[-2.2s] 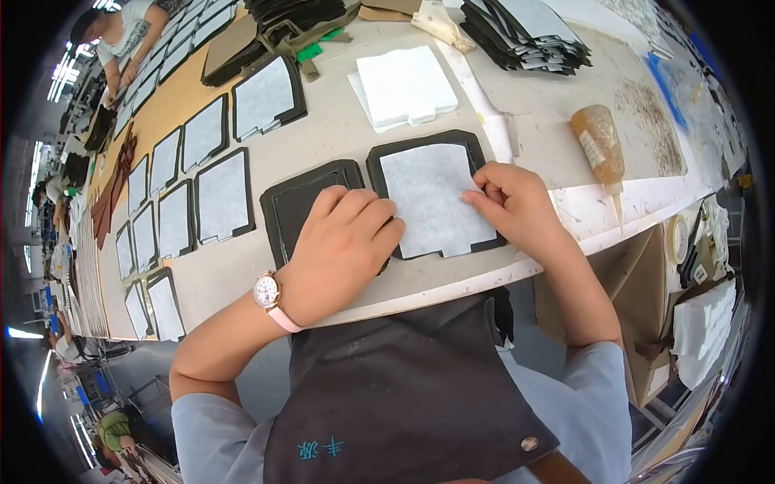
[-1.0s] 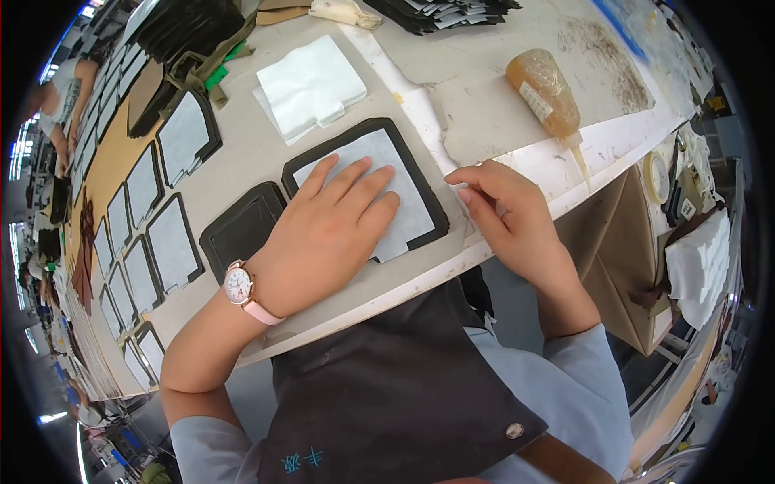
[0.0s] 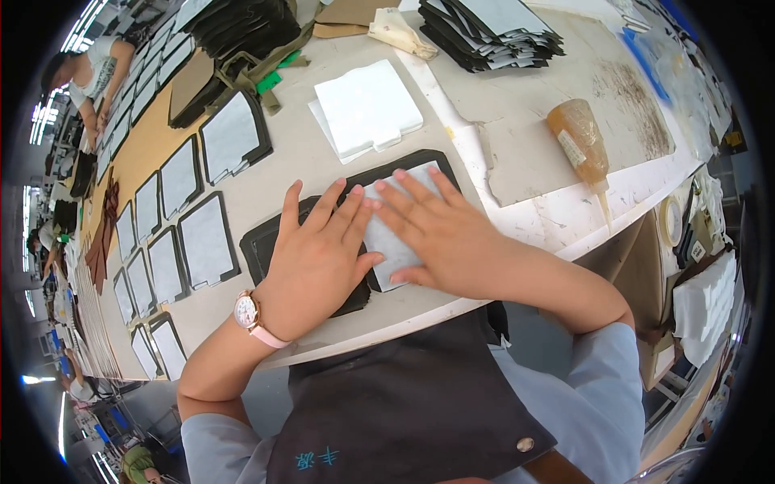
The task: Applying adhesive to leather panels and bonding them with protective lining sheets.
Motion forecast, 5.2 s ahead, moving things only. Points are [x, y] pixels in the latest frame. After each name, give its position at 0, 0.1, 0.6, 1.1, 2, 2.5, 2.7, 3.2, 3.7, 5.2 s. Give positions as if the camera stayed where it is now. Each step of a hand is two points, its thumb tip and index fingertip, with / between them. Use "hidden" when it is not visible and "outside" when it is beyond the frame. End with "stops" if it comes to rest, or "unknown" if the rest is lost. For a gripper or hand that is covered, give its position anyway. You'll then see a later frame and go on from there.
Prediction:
white lining sheet: [406, 221] [406, 221] [406, 221] [406, 221] [406, 221] [406, 221] [406, 221] [413, 217] [420, 221] [422, 219]
left hand: [368, 256]/[365, 205] [353, 248]/[350, 203] [322, 248]/[345, 219] [316, 238]/[338, 223] [340, 181]/[350, 172] [345, 178]/[349, 174] [347, 179]/[347, 177] [353, 195]/[341, 189] [363, 222]/[358, 223] [364, 230]/[360, 229]
right hand: [396, 273]/[381, 202] [392, 278]/[375, 198] [383, 284]/[369, 211] [382, 227]/[382, 224] [398, 236]/[395, 231] [395, 236]/[392, 232] [396, 235]/[393, 232] [393, 235]/[390, 230] [380, 232]/[383, 225] [384, 231]/[387, 228]

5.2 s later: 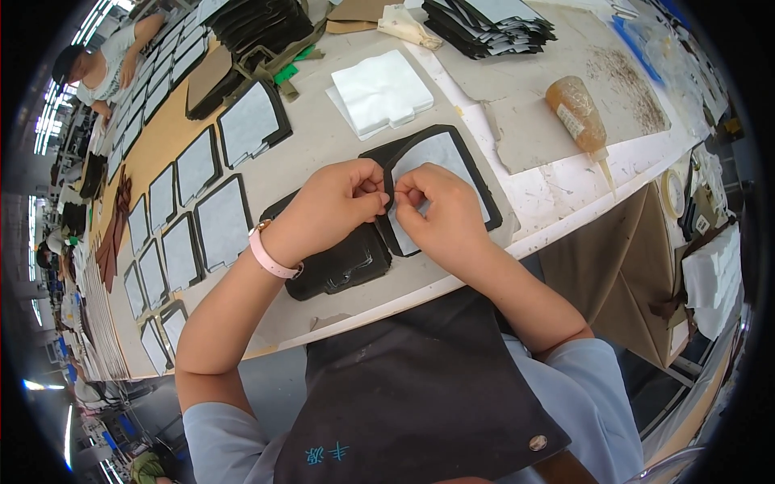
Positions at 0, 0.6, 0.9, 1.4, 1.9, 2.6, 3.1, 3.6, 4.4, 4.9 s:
white lining sheet: [438, 189] [436, 190] [427, 191] stops
white lining sheet: [381, 91] [381, 91] [381, 91] [381, 91] [381, 91] [375, 88] [348, 99] [295, 223] [319, 234] [320, 234]
left hand: [384, 200]/[380, 199] [375, 195]/[372, 195] [362, 187]/[357, 185] [348, 170]/[370, 165] [334, 156]/[358, 147] [328, 141]/[356, 121] [330, 122]/[371, 115] [289, 232]/[292, 190] [305, 267]/[300, 247] [306, 268]/[303, 245]
right hand: [403, 201]/[406, 196] [405, 203]/[414, 201] [407, 204]/[401, 180] [369, 256]/[387, 184] [411, 160]/[390, 129] [391, 96]/[388, 93] [392, 122]/[389, 106] [331, 211]/[333, 202] [366, 230]/[372, 227] [366, 230]/[377, 225]

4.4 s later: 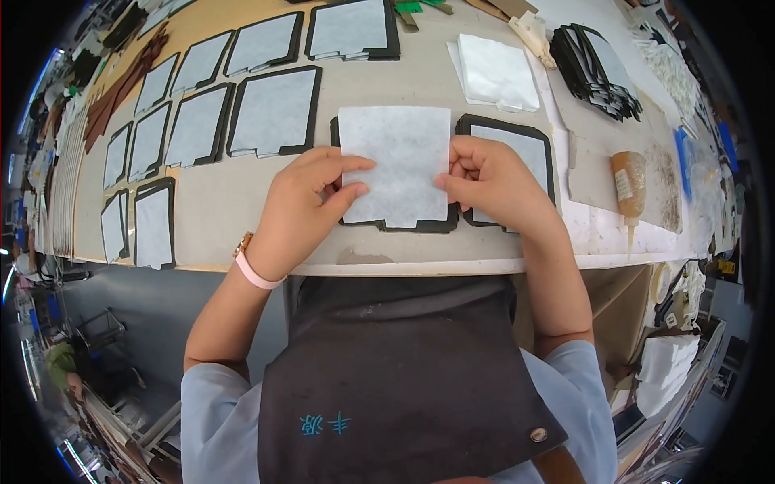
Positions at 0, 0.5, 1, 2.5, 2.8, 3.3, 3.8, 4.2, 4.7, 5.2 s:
left hand: [361, 191]/[367, 169] [360, 193]/[368, 168] [359, 194]/[368, 169] [329, 195]/[343, 170] [339, 226]/[371, 203] [342, 206]/[365, 190] [361, 210]/[393, 197] [395, 201]/[420, 192] [399, 243]/[431, 209] [399, 232]/[435, 179]
right hand: [439, 184]/[447, 183] [437, 184]/[452, 184] [440, 185]/[452, 184] [439, 184]/[460, 184] [439, 185]/[460, 185] [441, 188]/[451, 173] [487, 140]/[492, 127] [508, 131]/[498, 123] [502, 164]/[491, 154] [477, 190]/[471, 162]

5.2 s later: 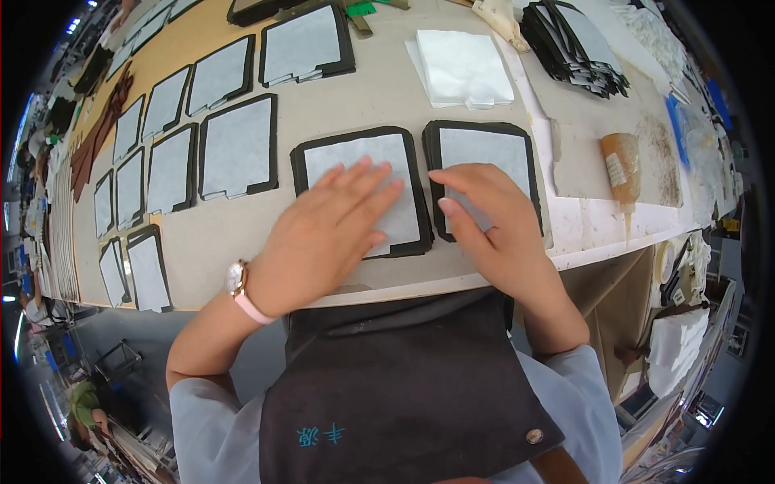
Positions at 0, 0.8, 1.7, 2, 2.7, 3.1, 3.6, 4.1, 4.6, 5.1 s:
amber glue squeeze bottle: [621, 168] [621, 168] [621, 168] [621, 168] hidden hidden hidden hidden [615, 162] [547, 115]
white lining sheet: [487, 177] [487, 177] [481, 180] [488, 161] [225, 110] [166, 113] [164, 101] stops
black leather panel: [484, 175] [484, 175] [482, 178] [491, 165] [226, 11] [159, 97] stops
white lining sheet: [361, 194] [361, 194] [366, 189] [366, 188] [175, 136] [132, 129] [130, 126] [123, 128] stops
black leather panel: [361, 194] [361, 194] [364, 189] [365, 188] [101, 95] [134, 127] [132, 125] [125, 129] stops
left hand: [375, 257]/[403, 199] [344, 245]/[296, 164] [378, 256]/[383, 222] [388, 252]/[383, 235] [76, 107]/[80, 105] [129, 145]/[132, 140] [131, 150]/[133, 143] [199, 205]/[197, 177] [442, 239]/[479, 185] [451, 242]/[477, 191]
right hand: [448, 206]/[438, 178] [341, 239]/[327, 158] [520, 232]/[514, 211] [560, 199]/[553, 188] outside [168, 70]/[157, 72] [176, 118]/[169, 117] [584, 114]/[604, 99] [626, 147]/[598, 141] [583, 93]/[543, 77]

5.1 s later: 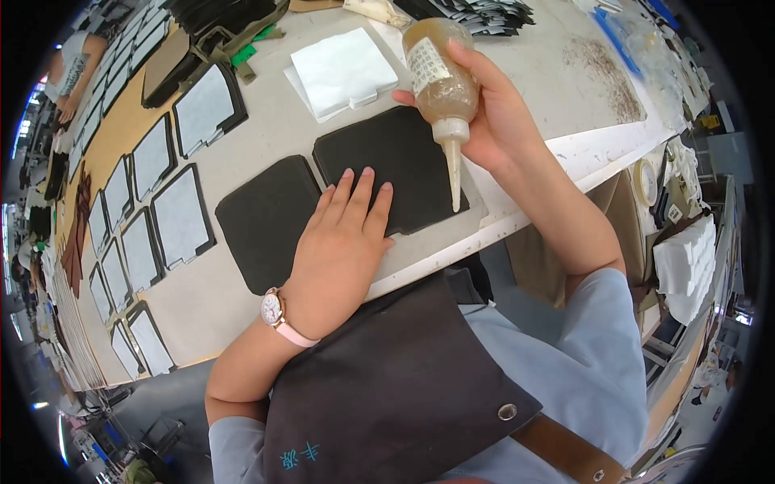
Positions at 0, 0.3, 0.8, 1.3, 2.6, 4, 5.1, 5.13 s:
amber glue squeeze bottle: [442, 82] [429, 78] [529, 63] [513, 62] [496, 61] [562, 202] [541, 225] [551, 213]
left hand: [383, 244]/[388, 188] [391, 235]/[398, 188] [384, 228]/[418, 187] [384, 239]/[378, 155] [391, 240]/[378, 157] [348, 223]/[349, 180] [334, 215]/[343, 185] [334, 216]/[343, 186]
right hand: [456, 44]/[420, 46] [443, 40]/[408, 42] [562, 54]/[531, 30] [539, 51]/[517, 28] [520, 46]/[511, 28] [600, 216]/[582, 177] [573, 249]/[561, 190] [590, 234]/[564, 180]

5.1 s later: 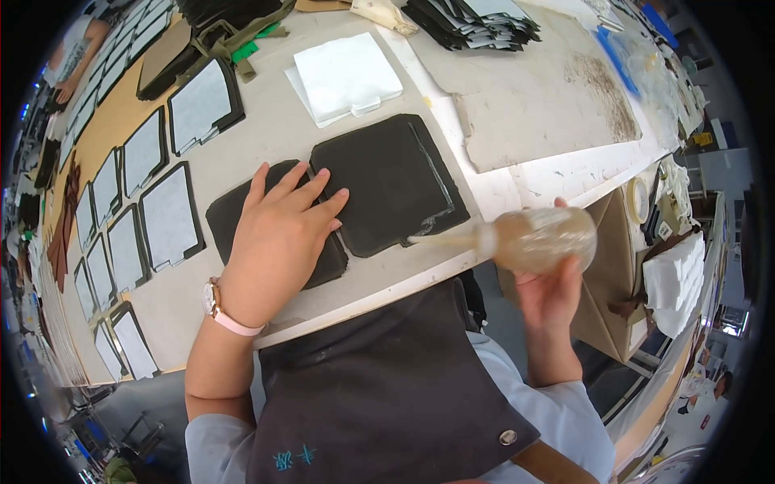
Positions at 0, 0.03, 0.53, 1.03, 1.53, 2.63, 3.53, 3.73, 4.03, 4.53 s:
amber glue squeeze bottle: [536, 240] [547, 227] [512, 164] [473, 171] [458, 83] [458, 113] [452, 114] [471, 138] [539, 63] [371, 84]
left hand: [328, 223]/[339, 192] [328, 223]/[338, 193] [322, 222]/[331, 194] [320, 222]/[329, 198] [322, 219]/[330, 198] [319, 219]/[328, 197] [317, 216]/[326, 195] [309, 222]/[316, 184] [276, 266]/[263, 197] [281, 274]/[272, 200]
right hand: [569, 264]/[558, 205] [586, 250]/[561, 195] [524, 182]/[553, 154] [479, 192]/[516, 147] [502, 58]/[472, 50] [500, 72]/[452, 69] [466, 83]/[443, 41] [513, 91]/[474, 64] [596, 63]/[548, 36] [385, 63]/[395, 38]

